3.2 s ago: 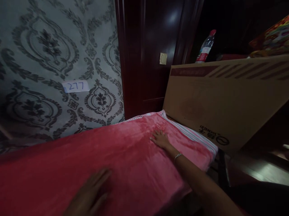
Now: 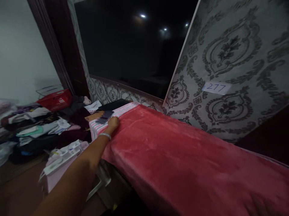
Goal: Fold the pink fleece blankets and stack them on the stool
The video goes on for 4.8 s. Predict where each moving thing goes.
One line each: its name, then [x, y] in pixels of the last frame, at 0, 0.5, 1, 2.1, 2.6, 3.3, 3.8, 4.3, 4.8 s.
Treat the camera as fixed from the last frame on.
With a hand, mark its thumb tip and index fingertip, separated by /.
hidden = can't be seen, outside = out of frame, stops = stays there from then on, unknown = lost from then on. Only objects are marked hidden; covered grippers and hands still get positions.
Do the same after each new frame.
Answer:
pink fleece blanket: [194, 165] [202, 170] [198, 172] [200, 184] [199, 181] [192, 176] [192, 173] [200, 177] [199, 176]
left hand: [118, 119]/[117, 121] [120, 118]/[118, 115] [121, 116]/[120, 115] [124, 117]/[123, 117] [123, 114]/[123, 114] [118, 113]/[120, 111] [115, 112]/[117, 112] [111, 113]/[113, 112] [106, 114]/[108, 112]

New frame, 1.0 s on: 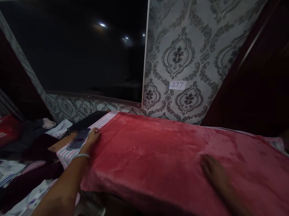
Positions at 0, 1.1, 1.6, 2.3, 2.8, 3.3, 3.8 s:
pink fleece blanket: [185, 159] [187, 167] [186, 166] [182, 166] [182, 165] [188, 170] [189, 172]
left hand: [101, 133]/[100, 131] [105, 133]/[103, 133] [102, 130]/[102, 129] [96, 131]/[98, 128] [92, 131]/[95, 130] [87, 134]/[90, 132] [79, 138]/[82, 135]
right hand: [203, 163]/[200, 158] [154, 147]/[152, 148] [156, 145]/[154, 147] [158, 144]/[155, 146] [159, 146]/[157, 149] [166, 151]/[165, 153] [171, 154]/[170, 154]

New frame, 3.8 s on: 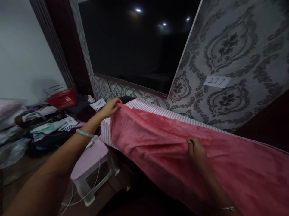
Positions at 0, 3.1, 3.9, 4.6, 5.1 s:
pink fleece blanket: [201, 162] [204, 168] outside [213, 160] [204, 154]
right hand: [188, 140]/[186, 142] [237, 150]/[232, 149] unknown

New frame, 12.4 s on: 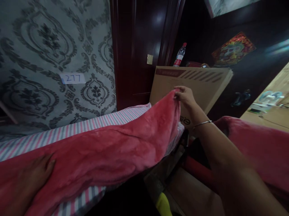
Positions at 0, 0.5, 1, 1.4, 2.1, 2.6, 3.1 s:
pink fleece blanket: [84, 162] [44, 183] [38, 184] [42, 183] [55, 174] stops
right hand: [174, 94]/[173, 88] [115, 131]/[104, 123] [139, 144]/[135, 139] [153, 141]/[152, 138] [156, 153]/[154, 148] [153, 153]/[149, 143] [151, 150]/[146, 144]

